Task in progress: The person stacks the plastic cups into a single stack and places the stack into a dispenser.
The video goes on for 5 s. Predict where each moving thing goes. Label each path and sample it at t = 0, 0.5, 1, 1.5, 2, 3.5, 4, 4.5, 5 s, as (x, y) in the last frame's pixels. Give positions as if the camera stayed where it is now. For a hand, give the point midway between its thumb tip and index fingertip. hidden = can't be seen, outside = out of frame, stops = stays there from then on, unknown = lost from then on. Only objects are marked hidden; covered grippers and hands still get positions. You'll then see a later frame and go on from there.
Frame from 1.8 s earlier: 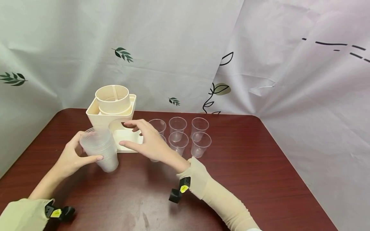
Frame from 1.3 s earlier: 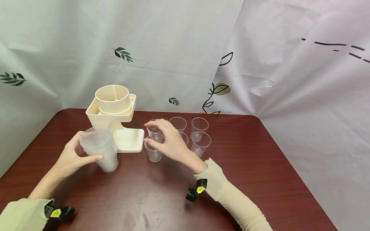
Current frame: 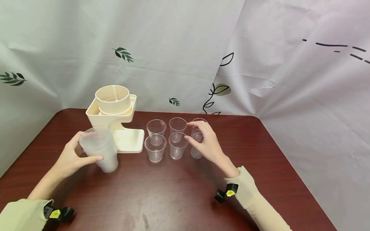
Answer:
clear plastic cup: (198, 147) (198, 147) (198, 147) (198, 147) (200, 145) (201, 145) (202, 141) (198, 141) (195, 137)
right hand: (184, 131) (195, 134) (204, 136) (203, 140) (200, 144) (199, 142) (199, 138) (195, 136) (191, 133)

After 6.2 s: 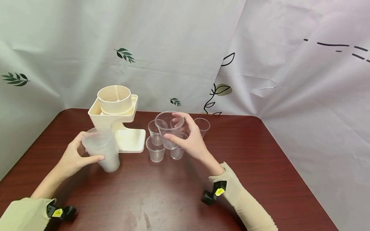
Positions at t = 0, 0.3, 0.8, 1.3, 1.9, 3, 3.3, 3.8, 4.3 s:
clear plastic cup: (169, 130) (162, 127) (149, 125) (136, 123) (119, 121) (99, 119) (97, 123) (96, 133) (97, 138)
right hand: (167, 125) (158, 124) (144, 122) (134, 120) (115, 115) (100, 114) (98, 118) (96, 127) (95, 132)

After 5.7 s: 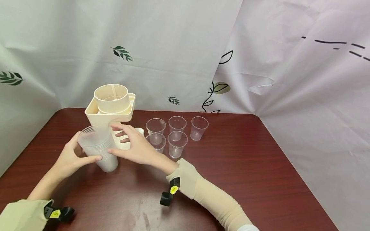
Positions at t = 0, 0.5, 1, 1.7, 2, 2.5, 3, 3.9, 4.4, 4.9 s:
clear plastic cup: (198, 128) (198, 128) (198, 128) (198, 128) (198, 128) (198, 128) (198, 128) (198, 129) (199, 124) (197, 120)
right hand: (104, 139) (124, 135) (153, 126) (183, 120) (192, 119) (199, 121) (199, 125) (196, 127) (196, 123) (194, 118)

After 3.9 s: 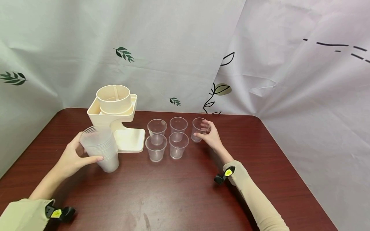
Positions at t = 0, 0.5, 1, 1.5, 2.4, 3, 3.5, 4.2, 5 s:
clear plastic cup: (199, 130) (200, 125) (198, 121) (192, 115) (166, 113) (145, 110) (124, 111) (100, 114) (95, 125)
right hand: (197, 128) (197, 124) (195, 118) (188, 111) (161, 110) (140, 108) (119, 107) (98, 112) (96, 121)

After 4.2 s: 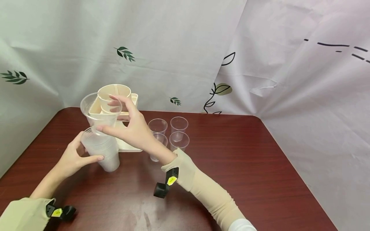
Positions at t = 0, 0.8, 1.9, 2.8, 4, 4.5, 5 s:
clear plastic cup: (101, 114) (96, 125) (97, 139) stops
right hand: (99, 111) (97, 120) (98, 136) (111, 137) (166, 136) (179, 138) (178, 142)

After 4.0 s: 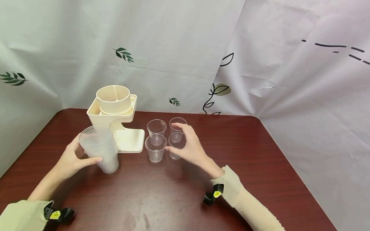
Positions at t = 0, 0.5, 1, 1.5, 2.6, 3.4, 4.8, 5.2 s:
clear plastic cup: (176, 145) (176, 145) (176, 145) (178, 145) (179, 135) (162, 126) (118, 113) (103, 112)
right hand: (165, 137) (178, 139) (177, 143) (176, 145) (177, 133) (160, 122) (115, 108) (103, 109)

